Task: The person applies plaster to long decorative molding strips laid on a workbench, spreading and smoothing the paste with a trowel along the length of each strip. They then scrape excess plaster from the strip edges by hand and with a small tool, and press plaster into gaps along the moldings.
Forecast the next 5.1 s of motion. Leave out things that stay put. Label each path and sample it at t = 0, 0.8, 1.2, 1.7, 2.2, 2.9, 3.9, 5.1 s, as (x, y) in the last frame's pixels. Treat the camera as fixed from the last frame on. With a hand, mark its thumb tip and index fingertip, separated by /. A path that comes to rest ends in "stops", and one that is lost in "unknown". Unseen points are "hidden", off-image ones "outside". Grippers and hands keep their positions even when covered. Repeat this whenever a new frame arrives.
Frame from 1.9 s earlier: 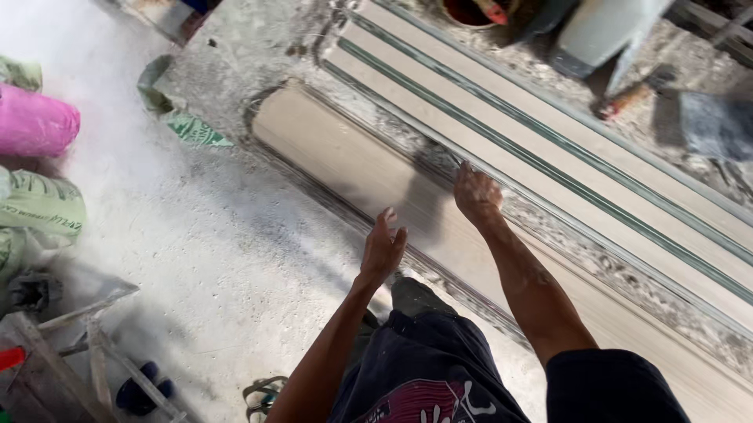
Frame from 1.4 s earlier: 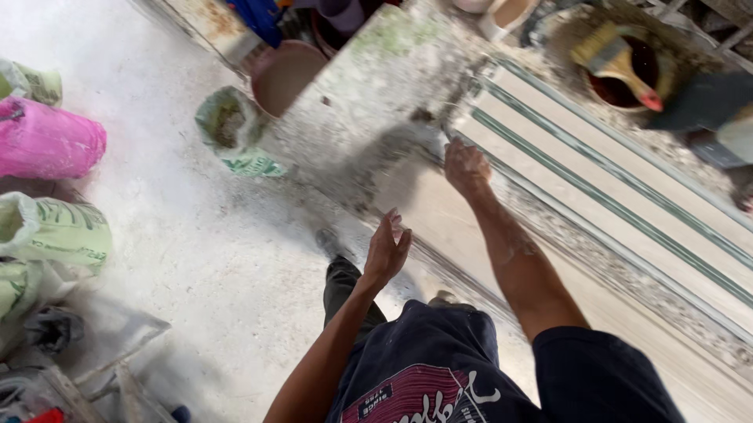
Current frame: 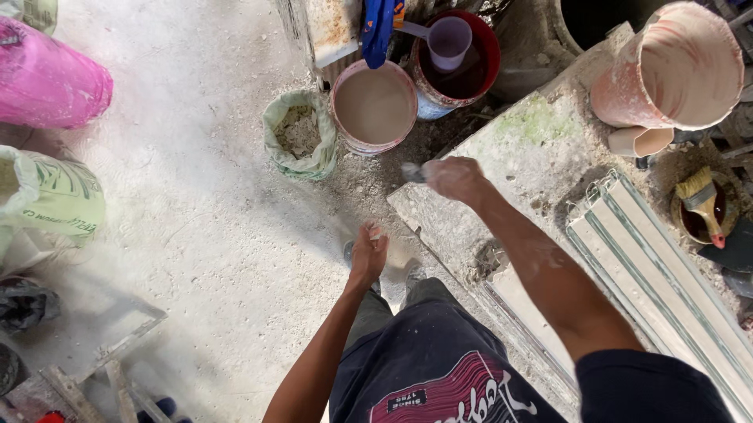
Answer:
small metal scraper: (413, 172) (436, 286) (495, 324) (473, 333) (433, 296) (460, 304) (459, 307) (464, 293)
left hand: (386, 232)/(372, 217) (390, 265)/(381, 249) (434, 271)/(429, 258) (430, 273)/(420, 275) (443, 271)/(442, 262) (461, 300)/(465, 290) (467, 301)/(465, 294) (460, 287)/(470, 283)
right hand: (430, 185)/(433, 181) (442, 303)/(442, 289) (494, 341)/(494, 319) (474, 345)/(471, 330) (430, 310)/(437, 303) (459, 298)/(457, 303) (458, 307)/(458, 309) (460, 291)/(467, 294)

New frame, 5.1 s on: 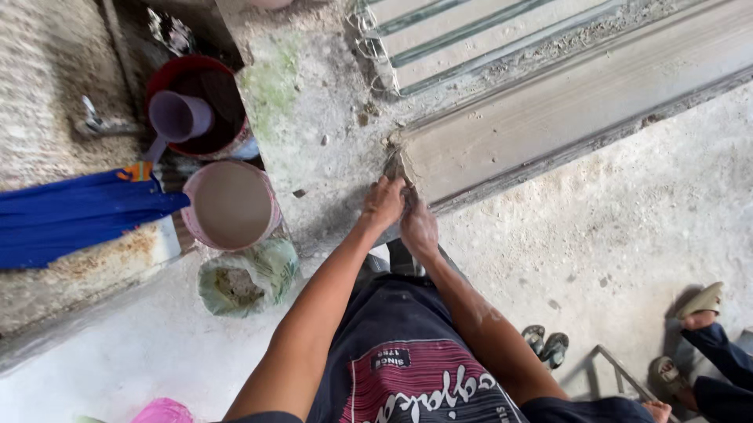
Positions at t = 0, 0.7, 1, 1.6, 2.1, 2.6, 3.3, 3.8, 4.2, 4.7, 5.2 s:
small metal scraper: (408, 195) (410, 200) (410, 201) hidden hidden hidden hidden (417, 222) (420, 225) (414, 244) (409, 234)
left hand: (406, 192)/(407, 178) (413, 168)/(413, 175) (422, 181)/(410, 180) (440, 174)/(423, 174) (438, 178)/(431, 171) (434, 178)/(441, 150) (431, 152)/(438, 149) (444, 174)/(441, 159) (440, 173)/(434, 161) (432, 177)/(426, 165) (424, 178)/(420, 166)
right hand: (404, 201)/(412, 191) (408, 208)/(415, 212) (405, 215)/(412, 217) (409, 198)/(418, 197) (408, 195)/(413, 194) (411, 196)/(421, 187) (420, 204)/(427, 196) (419, 236)/(428, 218) (412, 239)/(422, 230) (416, 272)/(421, 257) (413, 257)/(410, 230)

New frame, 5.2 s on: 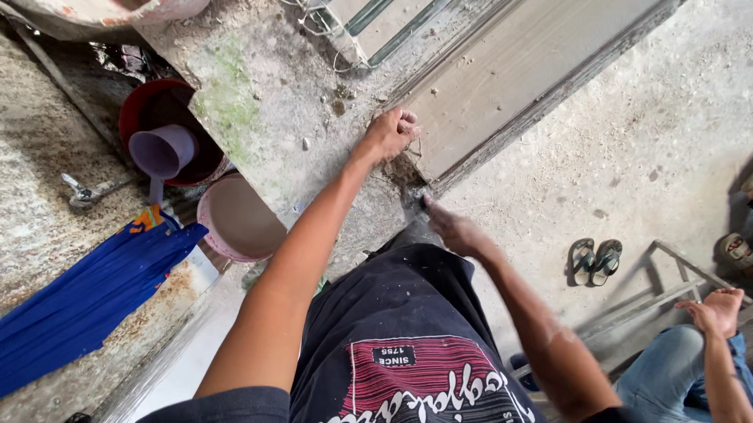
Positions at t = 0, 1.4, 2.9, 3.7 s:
small metal scraper: (421, 196) (371, 194) (398, 138) (407, 132)
left hand: (421, 130)/(414, 117) (404, 148)/(399, 110) (404, 150)/(399, 152) (417, 160)/(420, 152)
right hand: (432, 219)/(421, 192) (373, 207)/(377, 193) (398, 150)/(409, 152) (405, 146)/(414, 150)

